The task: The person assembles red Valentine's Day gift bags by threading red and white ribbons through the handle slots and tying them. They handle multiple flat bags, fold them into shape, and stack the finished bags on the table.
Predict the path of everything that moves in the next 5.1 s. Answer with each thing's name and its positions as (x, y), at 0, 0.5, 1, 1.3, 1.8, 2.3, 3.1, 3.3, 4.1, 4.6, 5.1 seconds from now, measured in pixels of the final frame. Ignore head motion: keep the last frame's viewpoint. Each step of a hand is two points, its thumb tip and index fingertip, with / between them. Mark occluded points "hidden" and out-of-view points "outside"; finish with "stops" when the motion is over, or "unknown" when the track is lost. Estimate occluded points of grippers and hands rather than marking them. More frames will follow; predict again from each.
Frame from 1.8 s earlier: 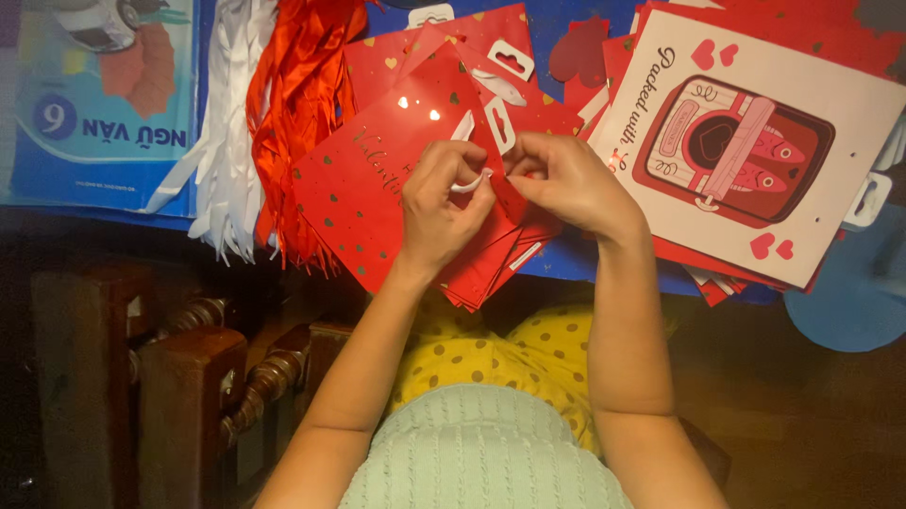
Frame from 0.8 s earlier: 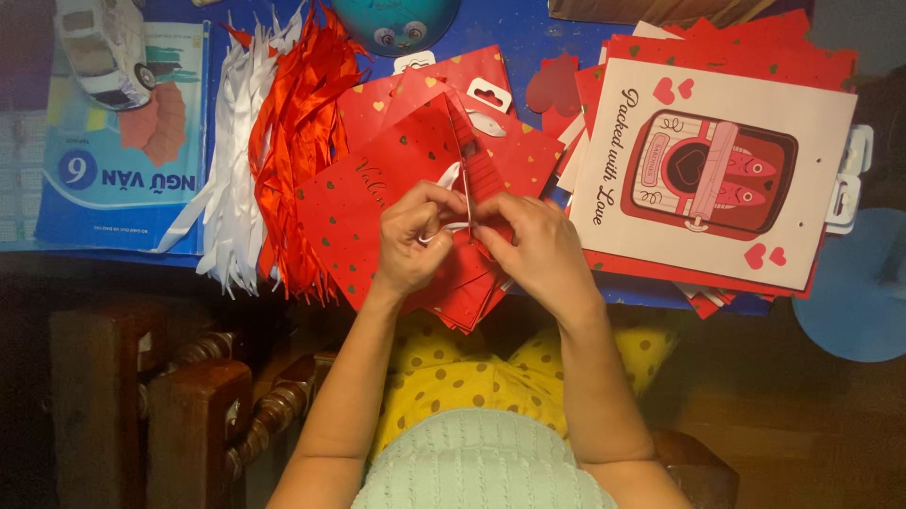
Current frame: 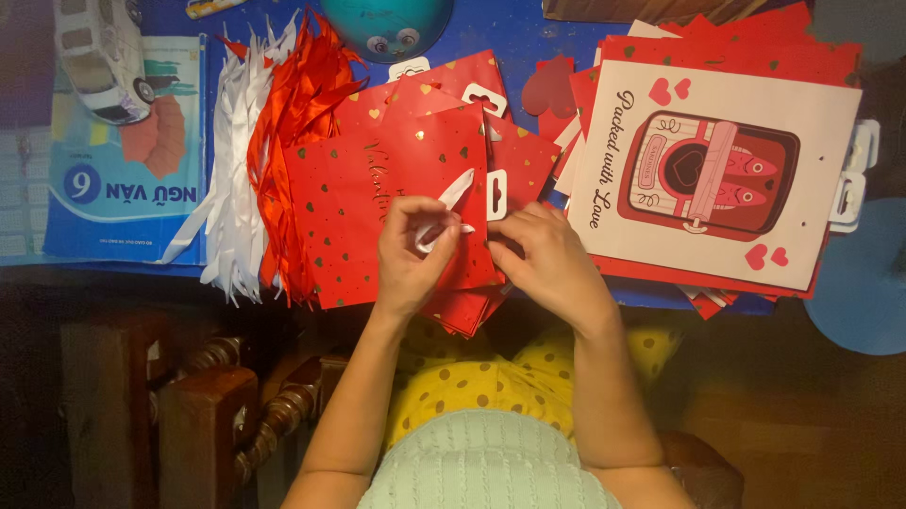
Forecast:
red Valentine's gift bag with gold hearts: (389, 206) (396, 212) (411, 216) (411, 219) (412, 215) (433, 216) (420, 216) (413, 214) (421, 215) stops
white ribbon handle: (437, 212) (458, 203) (474, 206) (476, 210) (485, 211) (505, 202) (466, 218) (472, 207) (427, 240) (449, 246) (454, 250)
left hand: (455, 230)/(446, 213) (473, 232)/(476, 217) (487, 236)/(486, 225) (481, 237)/(483, 228) (487, 246)/(484, 242) (505, 243)/(508, 229) (483, 229)/(477, 208) (493, 215)/(481, 172) (426, 164)/(429, 171) (486, 194)/(483, 175) (492, 194)/(492, 176)
right hand: (493, 250)/(484, 231) (500, 245)/(505, 235) (528, 247)/(528, 237) (518, 254)/(520, 246) (529, 255)/(529, 248) (551, 244)/(552, 240) (525, 220)/(544, 177) (513, 218)/(515, 184) (501, 205)/(500, 171) (508, 194)/(514, 178) (520, 191)/(518, 184)

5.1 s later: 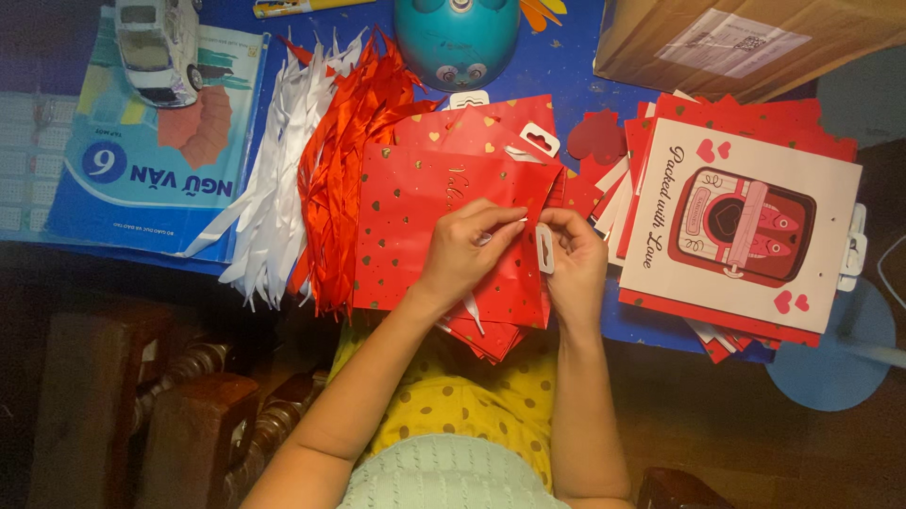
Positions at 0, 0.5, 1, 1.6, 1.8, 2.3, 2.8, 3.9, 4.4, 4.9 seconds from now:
red Valentine's gift bag with gold hearts: (456, 233) (455, 232) (460, 230) (468, 234) (468, 234) (468, 234) (468, 234) (443, 234) (481, 257) (453, 248)
white ribbon handle: (474, 276) (471, 284) (493, 294) (457, 279) (458, 288) (332, 166) (298, 182) hidden hidden hidden
left hand: (518, 226)/(520, 208) (516, 223)/(518, 208) (535, 218)/(532, 210) (475, 228)/(482, 217) (481, 238)/(490, 229) (282, 242)/(285, 243) (395, 235)/(392, 216) (501, 329)/(518, 312) (468, 349)/(503, 376) (486, 290)/(499, 271)
right hand: (539, 227)/(537, 219) (537, 224)/(535, 217) (540, 225)/(552, 207) (610, 224)/(602, 215) (488, 236)/(486, 219) (445, 72)/(425, 62) (454, 134)/(442, 105) (565, 267)/(549, 237) (613, 256)/(615, 227) (569, 255)/(571, 231)

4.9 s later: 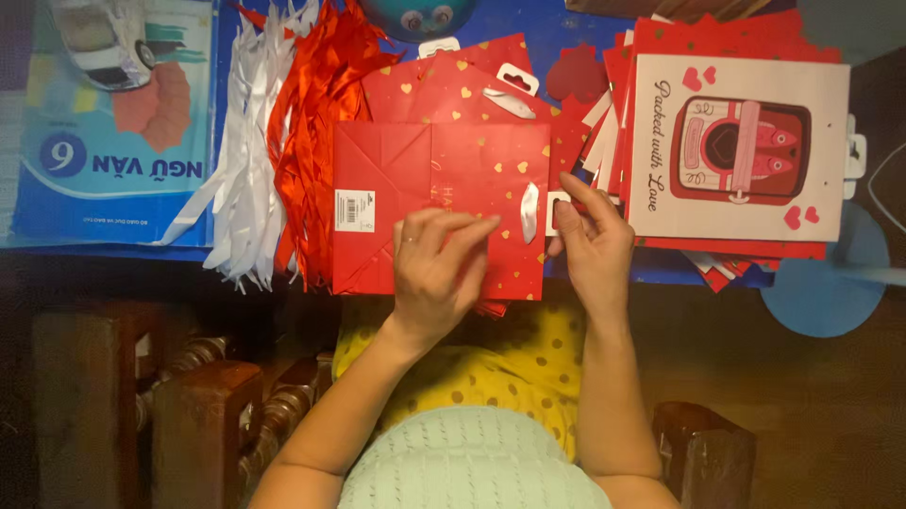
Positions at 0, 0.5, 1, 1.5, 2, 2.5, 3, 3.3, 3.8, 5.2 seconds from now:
red Valentine's gift bag with gold hearts: (442, 209) (435, 213) (434, 215) (440, 212) (433, 218) (425, 220) (421, 220) (424, 221) (436, 218) (426, 203)
white ribbon handle: (529, 212) (519, 221) (517, 240) (450, 213) (496, 261) (459, 238) (463, 248) (465, 246) (474, 219) (480, 200)
left hand: (480, 249)/(490, 225) (522, 249)/(507, 233) (509, 259)/(507, 260) (484, 237)/(461, 176) (517, 218)/(515, 201) (476, 218)/(472, 219) (471, 215)/(468, 213) (465, 206)/(462, 198) (505, 272)/(493, 263) (473, 239)/(458, 248)
right hand: (560, 205)/(560, 182) (539, 234)/(536, 216) (503, 270)/(519, 249) (519, 262)/(532, 233) (549, 237)/(545, 216) (494, 236)/(505, 215) (498, 230)/(497, 216) (508, 227)/(512, 217) (535, 229)/(535, 214) (505, 253)/(512, 241)

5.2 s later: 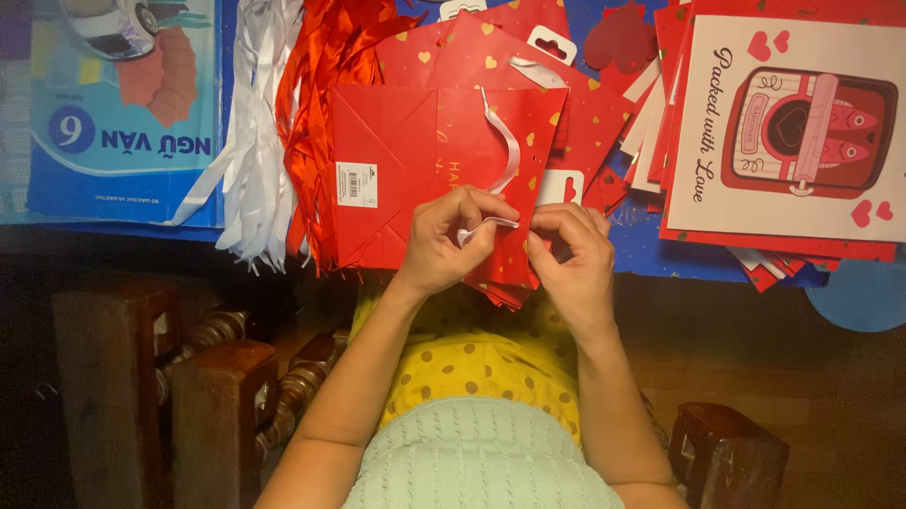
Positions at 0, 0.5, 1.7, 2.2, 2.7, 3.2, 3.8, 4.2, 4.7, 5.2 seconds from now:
red Valentine's gift bag with gold hearts: (444, 184) (446, 183) (452, 182) (446, 182) (446, 182) (446, 182) (456, 179) (445, 169) (641, 135) (823, 149)
white ribbon handle: (503, 180) (502, 180) (507, 178) (497, 192) (336, 187) (286, 125) hidden hidden hidden hidden
left hand: (494, 223)/(477, 231) (511, 232)/(511, 220) (516, 210)/(513, 203) (527, 247)/(530, 233) (297, 212)/(293, 197) (292, 197)/(278, 177) (521, 287)/(513, 208) (503, 253)/(501, 234) (595, 281)/(631, 263) (651, 295)/(685, 268)
right hand: (528, 237)/(535, 226) (533, 235)/(536, 230) (551, 225)/(558, 212) (530, 248)/(540, 228) (439, 120)/(447, 123) outside (591, 106)/(588, 74) (568, 231)/(569, 190) (761, 243)/(772, 211) (880, 285)/outside

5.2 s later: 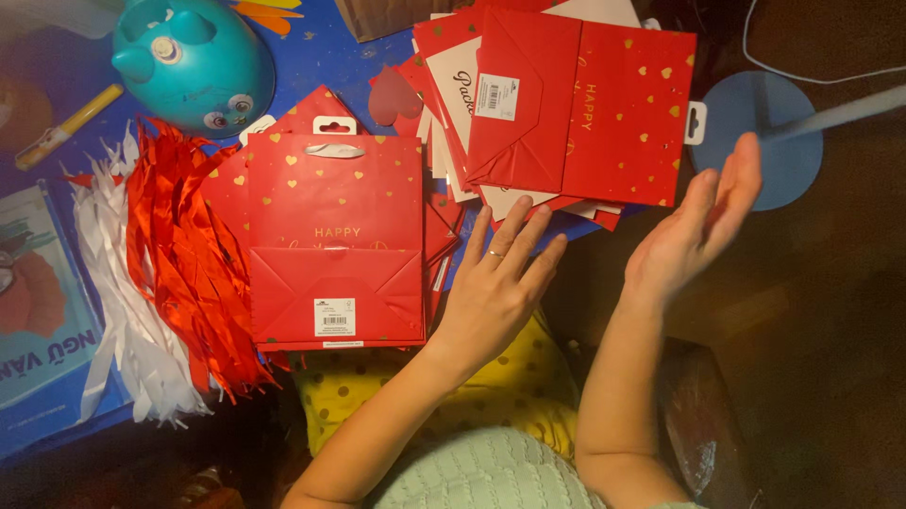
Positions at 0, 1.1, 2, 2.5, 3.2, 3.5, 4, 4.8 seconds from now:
red Valentine's gift bag with gold hearts: (337, 240) (257, 283) (275, 308) (262, 305) (272, 295) (275, 293) (245, 305) (266, 295)
white ribbon handle: (335, 150) (335, 150) (370, 212) (364, 212) (375, 223) (322, 231) (312, 228) (296, 236)
left hand: (546, 270)/(557, 235) (407, 350)/(392, 290) (419, 240)/(412, 210) (408, 249)/(406, 210) (402, 234)/(393, 226) (327, 227)/(327, 222) (387, 260)/(389, 234) (391, 249)/(385, 246)
right hand: (708, 173)/(748, 141) (416, 218)/(408, 188) (434, 234)/(429, 219) (426, 236)/(425, 216) (412, 247)/(412, 221) (404, 249)/(405, 225) (412, 242)/(409, 213) (429, 239)/(411, 232)

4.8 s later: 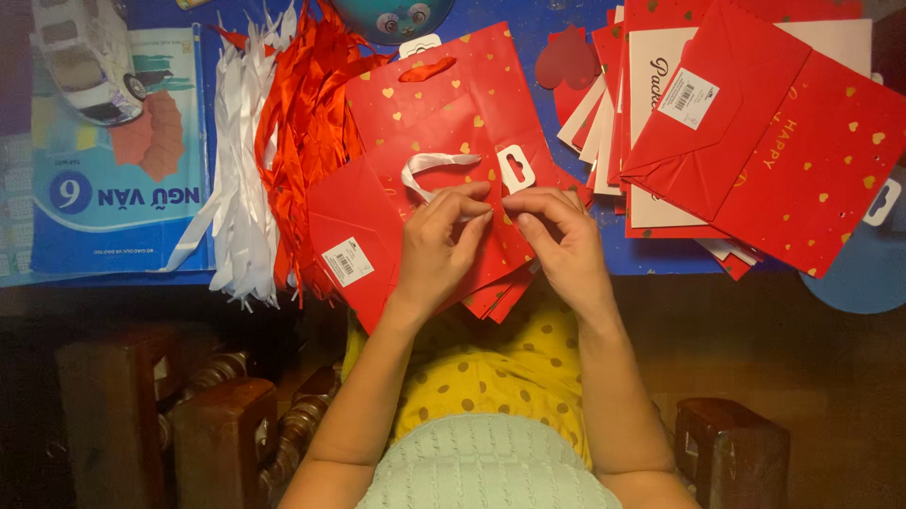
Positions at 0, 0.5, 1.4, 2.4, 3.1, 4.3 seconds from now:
left hand: (485, 216)/(480, 210) (486, 227)/(482, 220) (488, 229)/(486, 222) (480, 224)/(480, 221) (490, 179)/(485, 167) (474, 177)/(471, 175)
right hand: (524, 219)/(509, 206) (508, 237)/(508, 219) (515, 228)/(518, 218) (517, 228)/(519, 220) (518, 227)/(519, 216) (494, 182)/(501, 176)

